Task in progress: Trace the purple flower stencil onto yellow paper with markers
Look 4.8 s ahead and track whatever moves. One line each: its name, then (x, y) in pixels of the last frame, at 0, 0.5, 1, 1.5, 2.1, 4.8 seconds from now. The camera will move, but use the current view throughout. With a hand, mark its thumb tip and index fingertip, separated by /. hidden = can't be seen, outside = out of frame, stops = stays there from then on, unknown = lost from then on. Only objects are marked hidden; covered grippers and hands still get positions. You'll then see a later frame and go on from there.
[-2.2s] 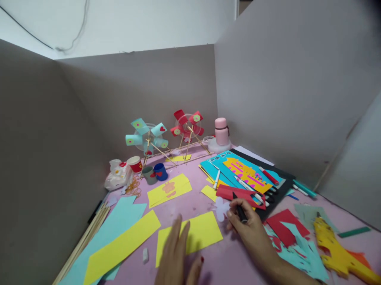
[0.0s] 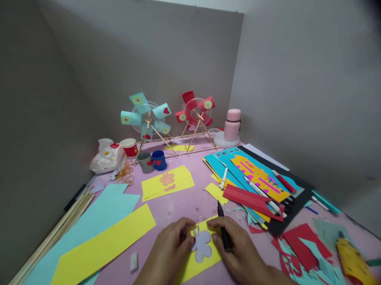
black marker: (223, 226) (216, 240) (216, 242) (219, 239) (219, 242) (211, 234)
left hand: (193, 237)/(198, 232) (189, 237)/(192, 222) (197, 268)/(201, 247) (197, 265)/(201, 247) (195, 266)/(198, 246) (207, 283)/(204, 253)
right hand: (216, 236)/(209, 230) (219, 251)/(201, 239) (220, 252)/(201, 241) (224, 249)/(203, 237) (216, 252)/(205, 249) (218, 250)/(194, 229)

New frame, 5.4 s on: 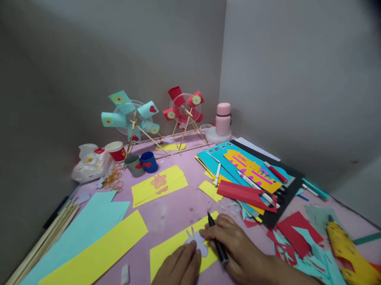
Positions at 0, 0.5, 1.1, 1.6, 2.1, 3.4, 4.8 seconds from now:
black marker: (217, 238) (217, 239) (217, 249) (217, 249) (237, 220) (218, 254) (219, 245)
right hand: (217, 244)/(202, 241) (214, 246)/(201, 241) (222, 258)/(199, 244) (224, 260)/(198, 244) (225, 222)/(224, 218) (225, 270)/(196, 254) (221, 254)/(201, 244)

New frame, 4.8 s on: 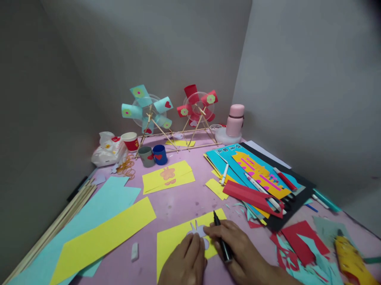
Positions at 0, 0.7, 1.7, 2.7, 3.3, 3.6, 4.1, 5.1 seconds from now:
black marker: (222, 237) (221, 238) (231, 234) (222, 252) (223, 253) (225, 254) stops
left hand: (200, 254)/(206, 243) (196, 254)/(204, 249) (198, 240)/(206, 242) (200, 244)/(206, 246) (199, 244)/(206, 245) (199, 245)/(206, 248) (198, 253)/(209, 249) (199, 257)/(206, 253)
right hand: (223, 246)/(206, 233) (231, 259)/(204, 232) (219, 234)/(215, 240) (211, 253)/(213, 257) (214, 252)/(215, 261) (216, 253)/(218, 261) (218, 251)/(220, 259) (215, 252)/(219, 258)

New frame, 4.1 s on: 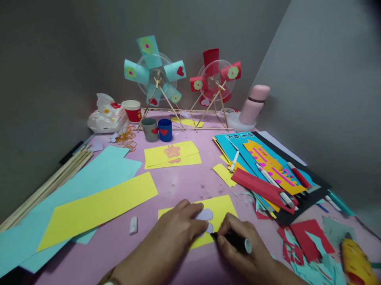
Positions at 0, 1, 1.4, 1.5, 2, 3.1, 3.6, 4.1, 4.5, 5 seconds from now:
black marker: (233, 240) (232, 239) (241, 219) (242, 217) (232, 238) (236, 237) (259, 238) (269, 173) (234, 165) (240, 168)
red paper strip with heart cutout: (264, 190) (264, 190) (264, 190) (264, 190) (264, 190) (264, 190) (264, 190) (269, 188) (268, 188) (274, 191)
left hand: (198, 234)/(211, 232) (200, 238)/(206, 235) (198, 232)/(206, 232) (198, 229)/(206, 231) (195, 238)/(206, 226) (158, 227)/(166, 210) unknown
right hand: (223, 237)/(225, 245) (219, 238)/(224, 244) (231, 211)/(231, 216) (230, 211)/(227, 213) (228, 238)/(212, 232) (223, 244)/(216, 232) (248, 230)/(244, 234) (257, 172)/(257, 177) (224, 163)/(226, 167) (228, 166)/(232, 172)

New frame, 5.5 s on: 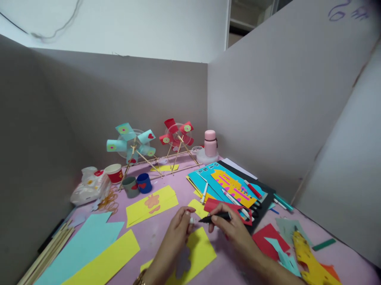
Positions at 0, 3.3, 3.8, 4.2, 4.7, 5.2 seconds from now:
black marker: (215, 218) hidden (256, 199) stops
white marker with green tip: (205, 192) (205, 192) (198, 186) (208, 185) (219, 192) (208, 205)
red paper strip with heart cutout: (229, 210) (229, 210) (229, 210) (229, 210) (215, 211) (226, 212)
right hand: (212, 215)/(214, 219) (239, 200)/(240, 198) (196, 183)/(195, 179) (204, 182)/(204, 186) (206, 193)/(209, 200) (202, 206)/(203, 209)

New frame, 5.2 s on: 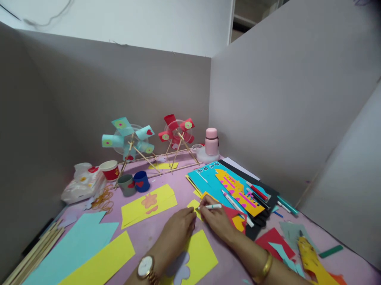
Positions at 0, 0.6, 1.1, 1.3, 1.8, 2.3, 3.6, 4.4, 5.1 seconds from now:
white marker with green tip: (210, 207) (209, 209) (214, 207) (219, 205) (231, 232) (208, 274) (212, 280) stops
left hand: (199, 225)/(199, 218) (198, 225)/(199, 217) (197, 226)/(199, 217) (196, 226)/(199, 217) (166, 243)/(174, 235) outside/(184, 278) (180, 276)/(188, 271) (178, 278)/(187, 274) (180, 277)/(187, 275)
right hand: (202, 208)/(203, 211) (202, 209)/(203, 213) (206, 207)/(207, 211) (209, 202)/(211, 208) (210, 227)/(211, 231) (196, 262)/(186, 267) (198, 269)/(184, 267) (196, 267)/(186, 266) (194, 269)/(185, 267)

